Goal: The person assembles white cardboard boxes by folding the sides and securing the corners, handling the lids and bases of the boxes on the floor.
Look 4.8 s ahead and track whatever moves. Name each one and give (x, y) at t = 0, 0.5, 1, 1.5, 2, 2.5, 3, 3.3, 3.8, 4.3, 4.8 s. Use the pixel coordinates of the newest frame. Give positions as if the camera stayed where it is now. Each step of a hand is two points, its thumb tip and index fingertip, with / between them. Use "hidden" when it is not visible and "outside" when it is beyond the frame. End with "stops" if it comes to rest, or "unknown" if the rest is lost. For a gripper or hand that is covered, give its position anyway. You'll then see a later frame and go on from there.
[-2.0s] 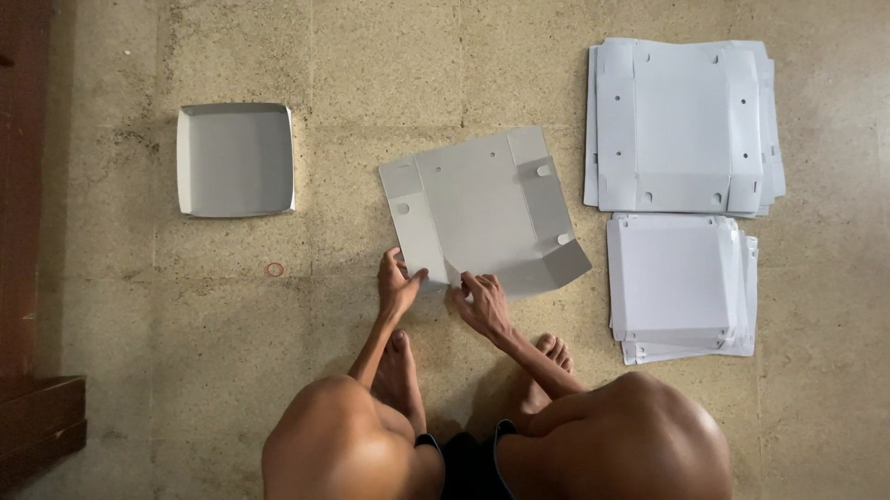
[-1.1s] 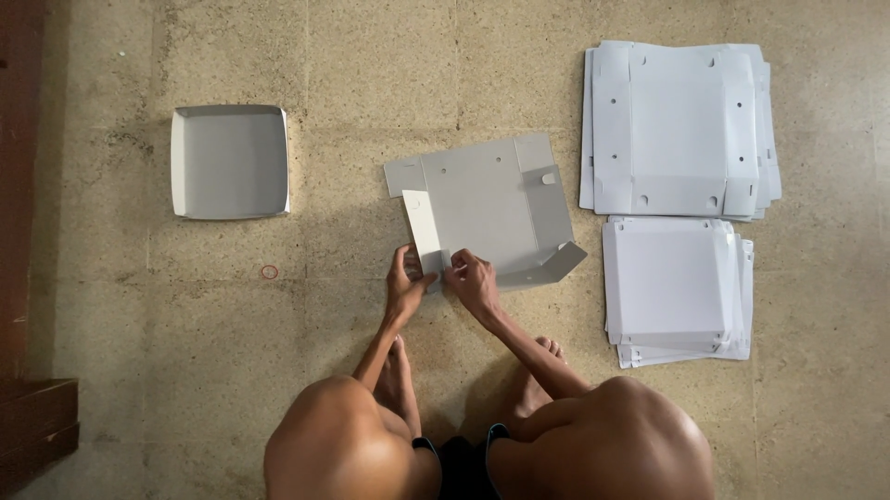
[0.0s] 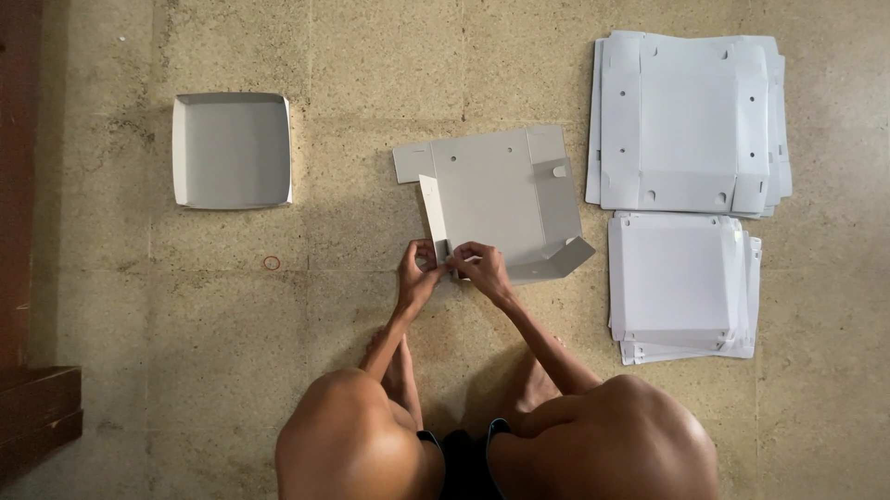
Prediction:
left hand: (452, 261)/(432, 245) (448, 264)/(431, 244) (443, 262)/(426, 242) (446, 256)/(432, 238) (449, 250)/(434, 230) (447, 248)/(433, 226) (444, 262)/(431, 243) (447, 267)/(432, 250) (444, 271)/(432, 252) (447, 269)/(434, 253) (448, 269)/(435, 258)
right hand: (446, 259)/(453, 256) (452, 268)/(453, 254) (453, 273)/(446, 254) (454, 271)/(445, 251) (456, 259)/(449, 240) (451, 256)/(449, 239) (448, 272)/(447, 254) stops

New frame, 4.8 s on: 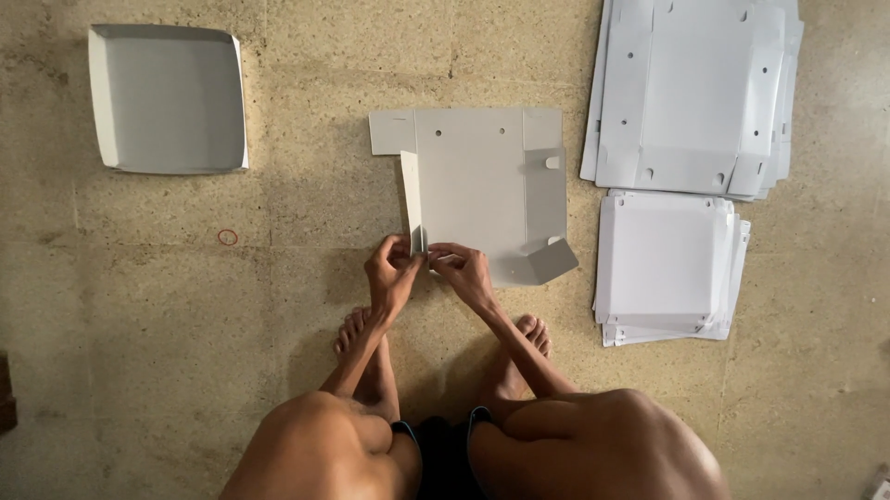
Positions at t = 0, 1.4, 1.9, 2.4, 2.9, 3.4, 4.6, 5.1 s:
left hand: (427, 254)/(413, 241) (434, 257)/(420, 239) (429, 256)/(418, 238) (431, 254)/(415, 242) (429, 255)/(418, 242) (429, 254)/(420, 243) (420, 261)/(412, 250) (407, 262)/(398, 240)
right hand: (426, 264)/(426, 248) (434, 263)/(429, 250) (434, 261)/(428, 249) (435, 261)/(429, 250) (428, 262)/(428, 246) (426, 262)/(427, 247) (424, 248)/(420, 249) (430, 245)/(427, 238)

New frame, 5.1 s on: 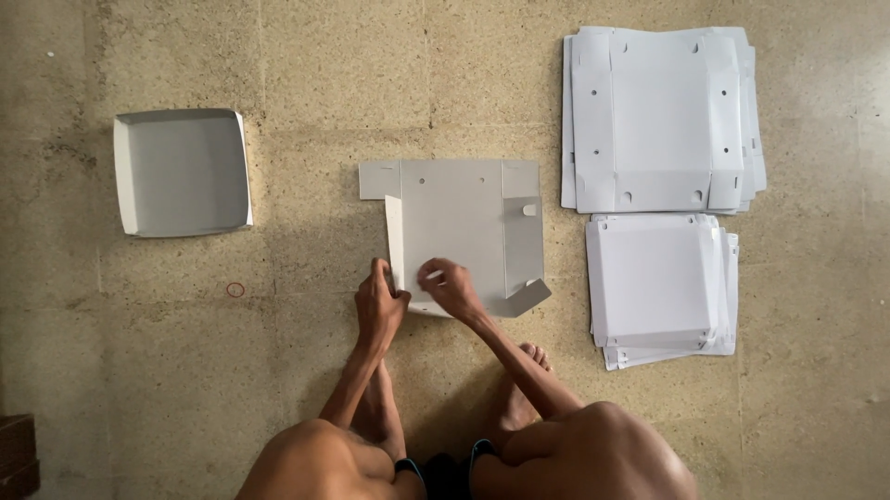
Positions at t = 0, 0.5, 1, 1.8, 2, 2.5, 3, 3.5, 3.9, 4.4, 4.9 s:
white cardboard box with holes and locking tabs: (456, 236) (448, 243) (441, 239) (424, 234) (421, 236) stops
left hand: (402, 299)/(392, 279) (497, 331)/(485, 276) (495, 309)/(501, 284) (487, 269)/(476, 254) (485, 274)/(471, 279) (475, 294)/(468, 292) (468, 300)/(465, 291) (467, 299)/(464, 292) (465, 305)/(464, 294) stops
right hand: (423, 282)/(420, 275) (523, 277)/(531, 275) (521, 280)/(518, 270) (478, 278)/(489, 268) (475, 280)/(484, 273) (463, 292)/(475, 280) (465, 296)/(474, 285) (460, 297)/(469, 284) stops

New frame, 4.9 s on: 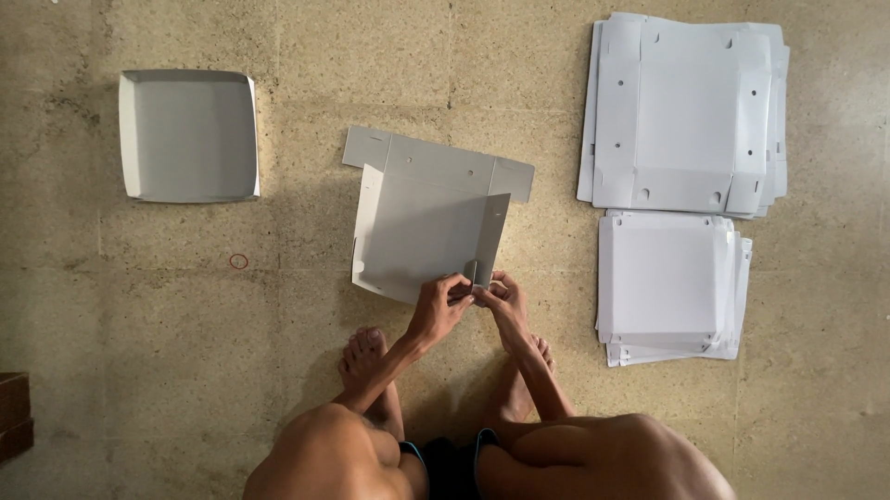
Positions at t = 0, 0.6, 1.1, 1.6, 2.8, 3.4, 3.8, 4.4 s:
white cardboard box with holes and locking tabs: (430, 221) (427, 221) (428, 220) (425, 203) (445, 217) (508, 239) (505, 237) (510, 230)
left hand: (475, 298)/(473, 286) (468, 296)/(468, 283) (476, 306)/(474, 289) (415, 300)/(426, 278) (409, 280)/(421, 285) (445, 271)/(433, 254) (435, 266)/(428, 254) (448, 256)/(431, 243)
right hand: (472, 289)/(481, 277) (470, 290)/(479, 277) (471, 291)/(475, 283) (514, 281)/(530, 256) (474, 304)/(469, 316) (460, 249)/(456, 263) (441, 271)/(448, 258) (453, 273)/(457, 253)

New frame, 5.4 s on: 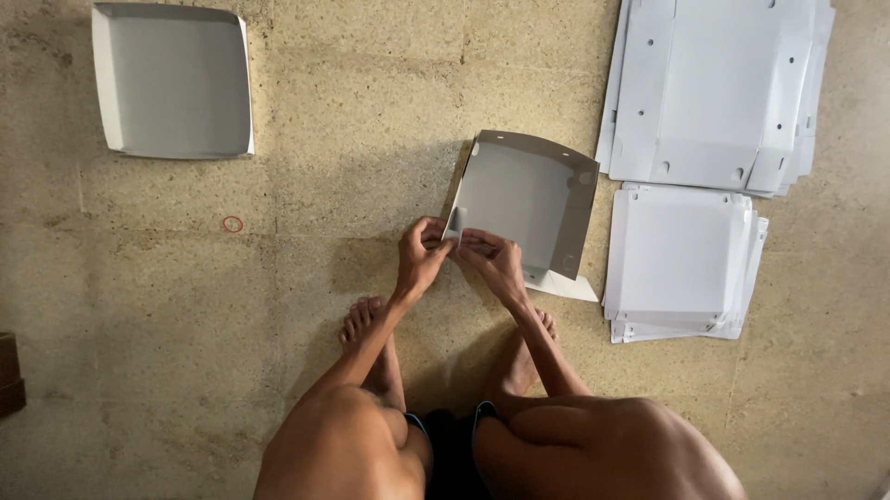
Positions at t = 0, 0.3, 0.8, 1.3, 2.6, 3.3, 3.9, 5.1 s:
white cardboard box with holes and locking tabs: (519, 210) (524, 214) (521, 216) (512, 216) (467, 215) (470, 220) (472, 221) (437, 213)
left hand: (457, 238)/(448, 225) (463, 244)/(448, 234) (450, 246)/(446, 239) (434, 240)/(436, 228) (496, 312)/(493, 298) (496, 310)/(488, 310) (495, 310)/(491, 301) (508, 264)/(485, 236)
right hand: (457, 251)/(461, 234) (459, 246)/(462, 239) (458, 242)/(451, 237) (457, 242)/(454, 229) (497, 274)/(513, 241) (504, 275)/(524, 232) (507, 271)/(518, 236) (498, 255)/(507, 245)

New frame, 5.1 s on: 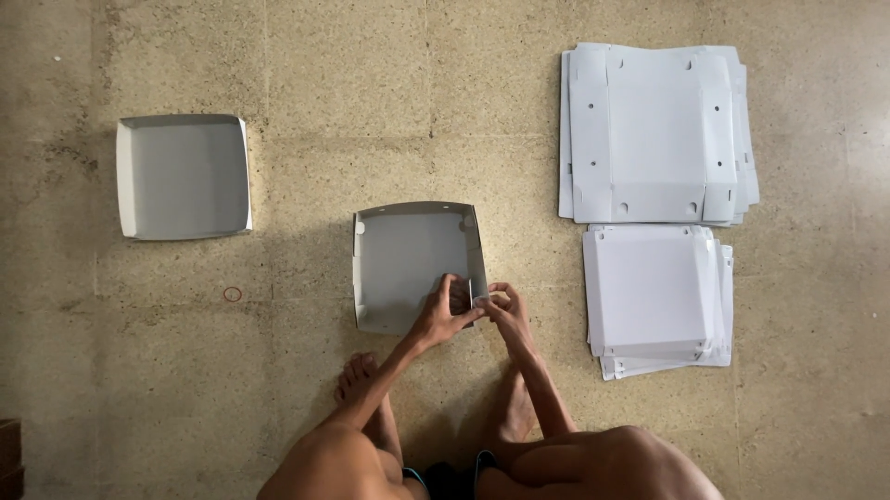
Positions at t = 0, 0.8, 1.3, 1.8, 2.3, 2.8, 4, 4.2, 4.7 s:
white cardboard box with holes and locking tabs: (417, 267) (416, 269) (416, 268) (404, 243) (406, 219) (412, 230) (406, 235) (409, 232) (415, 237)
left hand: (486, 308)/(463, 284) (469, 312)/(463, 298) (470, 312)/(463, 296) (461, 273)/(456, 260) (455, 275)/(453, 251) (458, 292)/(456, 270) (458, 302)/(459, 273) (440, 289)/(431, 249) (256, 234)/(256, 213)
right hand: (477, 300)/(486, 291) (461, 308)/(475, 302) (465, 302)/(480, 298) (460, 276)/(471, 265) (459, 270)/(468, 259) (459, 281)/(469, 274) (454, 291)/(463, 283) (456, 289)/(467, 276) (471, 281)/(479, 271)

